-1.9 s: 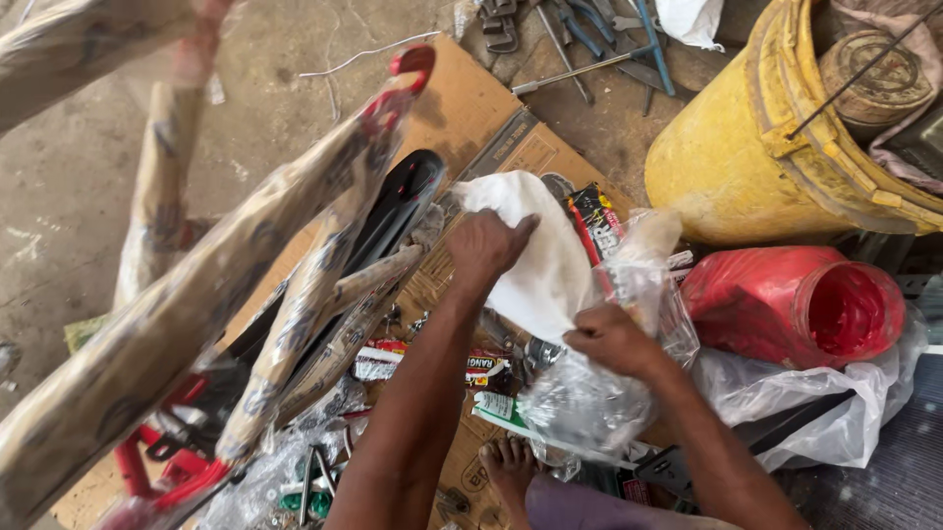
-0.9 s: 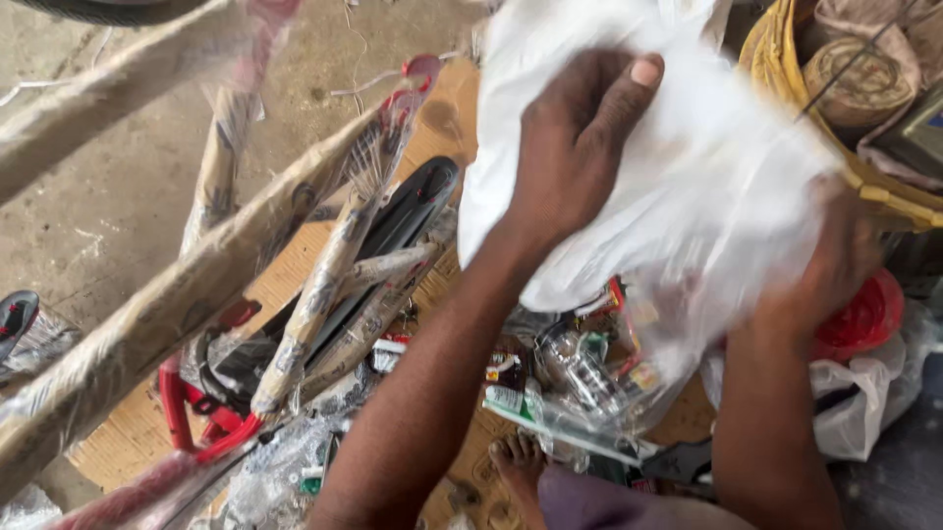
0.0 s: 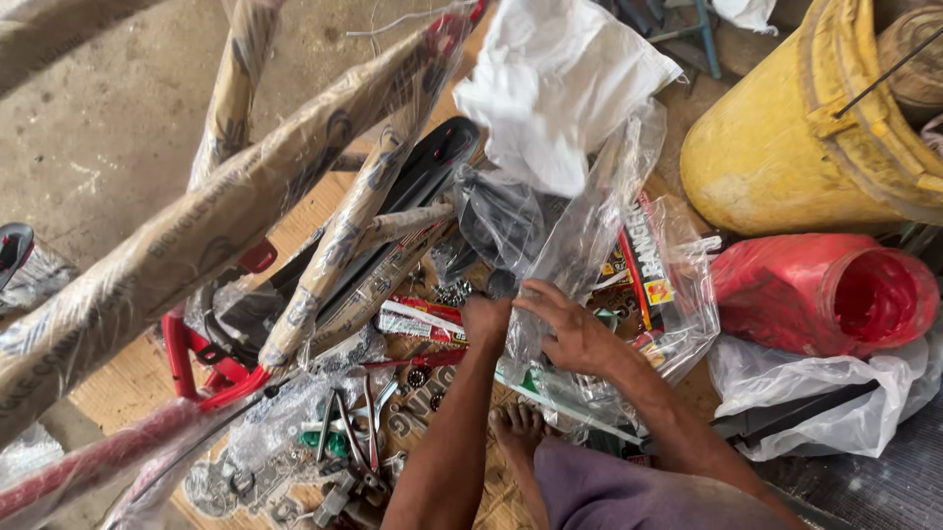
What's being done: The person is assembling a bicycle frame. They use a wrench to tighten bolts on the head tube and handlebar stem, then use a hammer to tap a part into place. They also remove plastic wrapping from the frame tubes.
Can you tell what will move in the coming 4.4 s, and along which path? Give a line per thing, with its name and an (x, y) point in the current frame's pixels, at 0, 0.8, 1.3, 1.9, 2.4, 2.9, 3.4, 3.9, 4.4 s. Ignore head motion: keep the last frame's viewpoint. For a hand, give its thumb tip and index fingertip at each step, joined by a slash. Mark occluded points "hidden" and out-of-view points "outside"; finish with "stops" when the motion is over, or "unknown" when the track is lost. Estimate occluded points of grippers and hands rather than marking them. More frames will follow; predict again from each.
clear plastic bag with black pedals: (523, 302) (302, 461) outside outside outside outside (167, 508) outside outside
red-handled screwdriver: (424, 359) (424, 359) (424, 359) (424, 359) (424, 359) (424, 359) (424, 359) (424, 359) (393, 359)
left hand: (513, 295)/(494, 306) (272, 523)/(244, 443) outside outside outside outside/(131, 523) (145, 525)/(124, 513) outside outside
right hand: (541, 340)/(519, 306) (359, 402)/(370, 380) outside outside outside outside/(111, 528) (225, 483)/(184, 461) (428, 452)/(418, 440) (411, 357)/(412, 337)

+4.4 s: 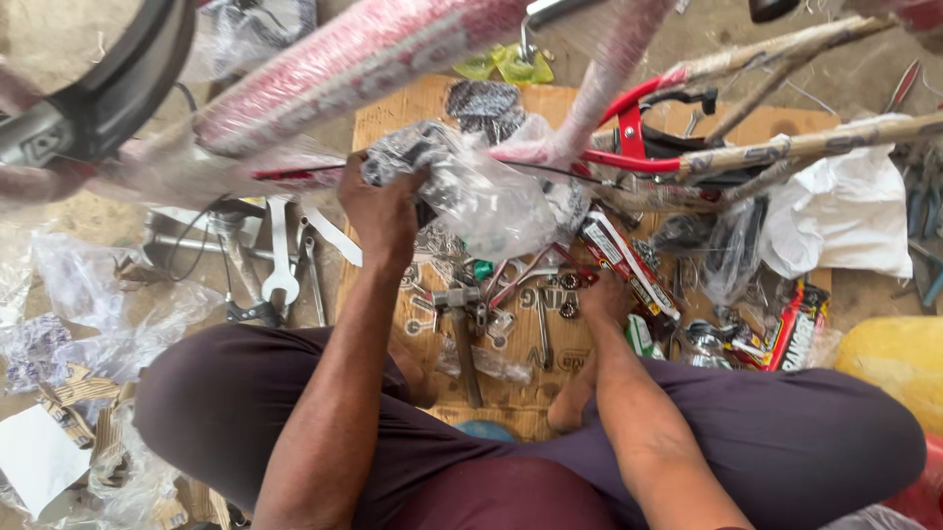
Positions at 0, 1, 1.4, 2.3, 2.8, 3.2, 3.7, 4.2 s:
clear plastic bag with black pedals: (449, 180) (485, 204) (483, 201) (528, 231) (477, 191) (478, 192) (488, 206) (502, 217)
red-handled screwdriver: (578, 277) (586, 298) (589, 286) (557, 295) (567, 287) (548, 293) (524, 284) (524, 278)
left hand: (424, 170)/(393, 154) (447, 198)/(414, 169) (450, 199)/(418, 169) (514, 231)/(480, 191) (449, 186)/(420, 155) (451, 190)/(424, 156) (451, 206)/(436, 164) (463, 229)/(463, 179)
right hand: (583, 288)/(591, 277) (626, 328)/(610, 289) (628, 318)/(614, 282) (541, 313)/(549, 283) (577, 326)/(585, 291) (557, 332)/(562, 295) (527, 321)/(531, 286) (526, 297)/(523, 278)

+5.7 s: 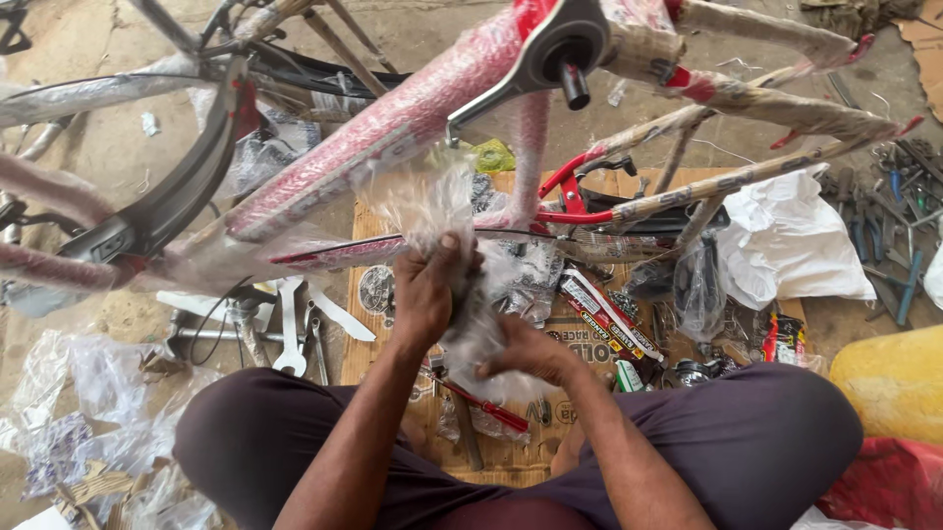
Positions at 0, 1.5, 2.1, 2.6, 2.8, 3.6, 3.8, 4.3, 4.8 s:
clear plastic bag with black pedals: (460, 280) (479, 345) (536, 388) (491, 423) (493, 385) (499, 372) (546, 255) (527, 292) (527, 289)
left hand: (448, 238)/(471, 252) (403, 218)/(411, 222) (403, 221)/(412, 224) (382, 209)/(412, 215) (382, 205)/(408, 215) (364, 206)/(391, 221) (349, 208)/(377, 216) (325, 200)/(348, 207) (305, 197)/(337, 203)
right hand: (483, 350)/(476, 325) (577, 391)/(563, 369) (606, 361)/(601, 344) (618, 354)/(611, 344) (607, 365)/(602, 357) (639, 360)/(634, 342) (631, 372)/(638, 353) (659, 330)/(655, 305) (664, 346)/(662, 329)

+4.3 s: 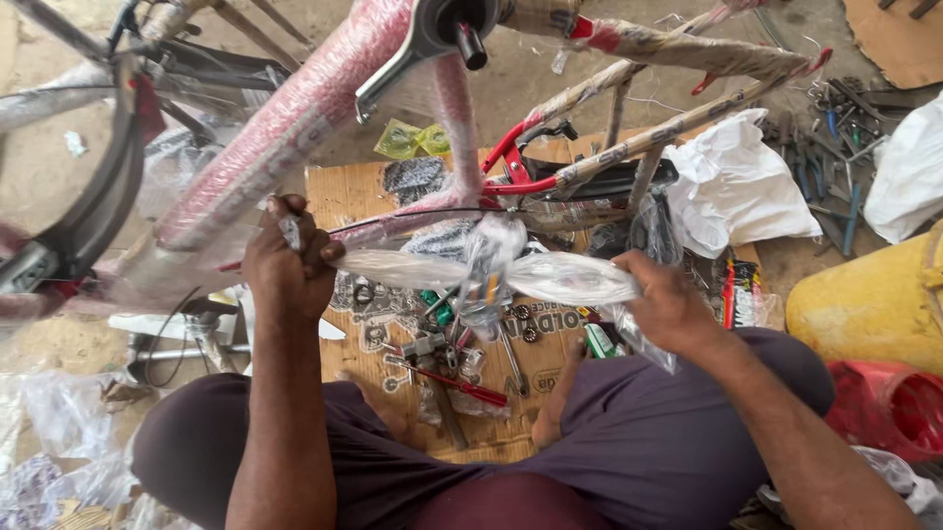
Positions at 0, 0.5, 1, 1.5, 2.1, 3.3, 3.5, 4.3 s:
clear plastic bag with black pedals: (489, 275) (489, 273) (519, 235) (485, 418) (472, 390) (533, 249) (479, 348) (443, 312)
left hand: (272, 206)/(297, 210) (249, 205)/(282, 208) (229, 198)/(259, 203) (294, 210)/(317, 215) (357, 208)/(366, 208) (349, 196)/(372, 208) (323, 194)/(351, 203) (437, 234)/(444, 242)
right hand: (624, 298)/(618, 275) (632, 313)/(630, 297) (654, 366)/(641, 348) (638, 373)/(636, 354) (628, 357)/(614, 351) (577, 392)/(573, 379) (634, 280)/(627, 278) (423, 281)/(420, 293)

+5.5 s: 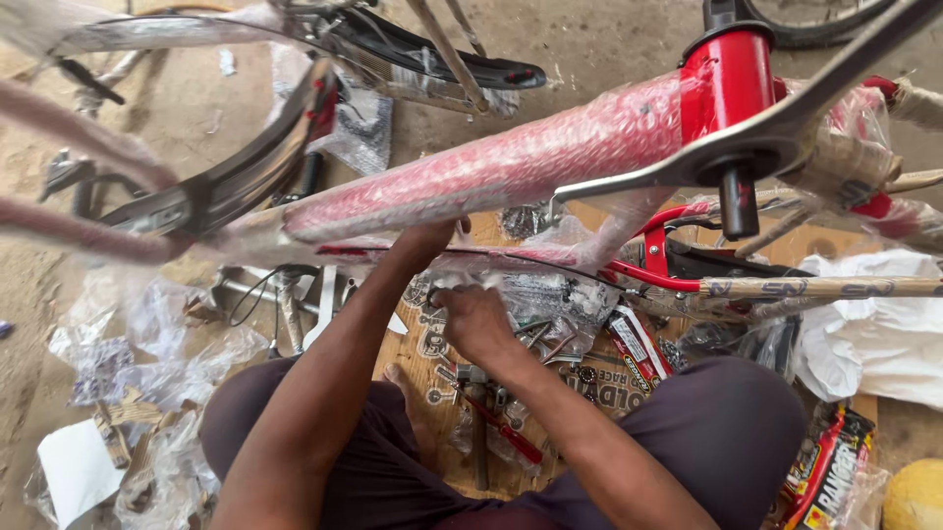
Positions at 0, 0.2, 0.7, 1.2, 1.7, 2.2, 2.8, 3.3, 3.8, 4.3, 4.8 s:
clear plastic bag with black pedals: (457, 283) (452, 290) (440, 311) (450, 289) (450, 285) (443, 300) (456, 291) (456, 294) (456, 307) (456, 302) (476, 313)
left hand: (463, 211)/(463, 227) (437, 238)/(424, 235) (434, 287)/(440, 278) (455, 290)/(457, 290) (444, 277)/(437, 271) (446, 280)/(443, 280) (446, 264)/(454, 282) (439, 274)/(434, 278) (451, 290)/(459, 277) (467, 283)/(473, 283) (469, 281)/(468, 292)
right hand: (469, 311)/(445, 300) (487, 292)/(471, 284) (426, 305)/(424, 292) (418, 257)/(407, 250) (446, 254)/(450, 237) (748, 394)/(751, 382) (489, 306)/(492, 260) (517, 288)/(496, 276) (498, 329)/(502, 332) (470, 281)/(468, 281) (459, 276)/(465, 273)

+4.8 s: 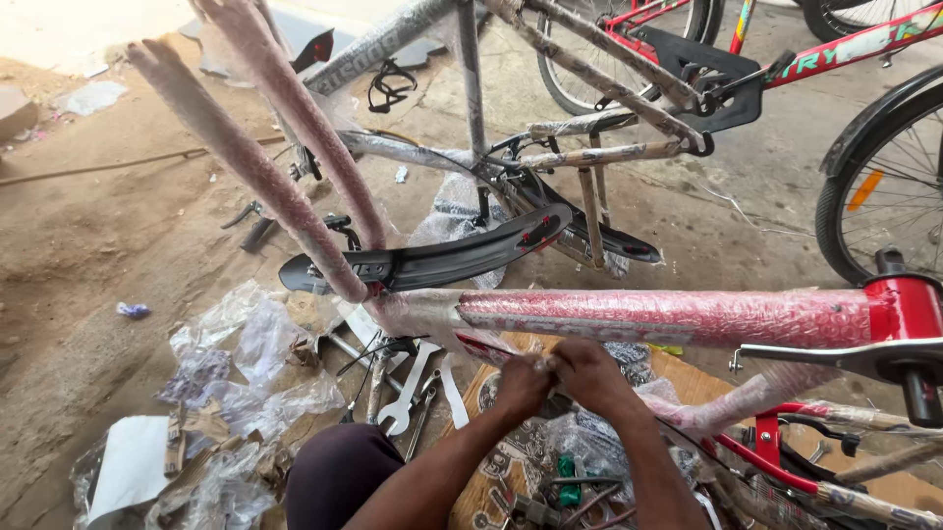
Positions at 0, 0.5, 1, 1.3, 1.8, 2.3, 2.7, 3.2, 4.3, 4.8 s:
clear plastic bag with black pedals: (553, 397) (545, 390) (543, 382) (538, 382) (548, 384) (549, 389) (539, 386) (545, 384) (532, 361) hidden
left hand: (553, 368)/(548, 378) (538, 359)/(538, 354) (533, 359)/(532, 351) (543, 370)/(534, 378) (552, 368)/(543, 365) (544, 358)/(549, 364) (548, 351)/(549, 361) (560, 350)/(550, 360) (536, 305)/(524, 303) (614, 408)/(601, 387)
right hand: (552, 358)/(557, 358) (552, 347)/(553, 341) (544, 345)/(548, 340) (552, 356)/(560, 336) (556, 368)/(561, 364) (561, 364)/(561, 350) (556, 358)/(558, 349) (563, 352)/(564, 346) (573, 387)/(578, 378) (632, 463)/(629, 453)

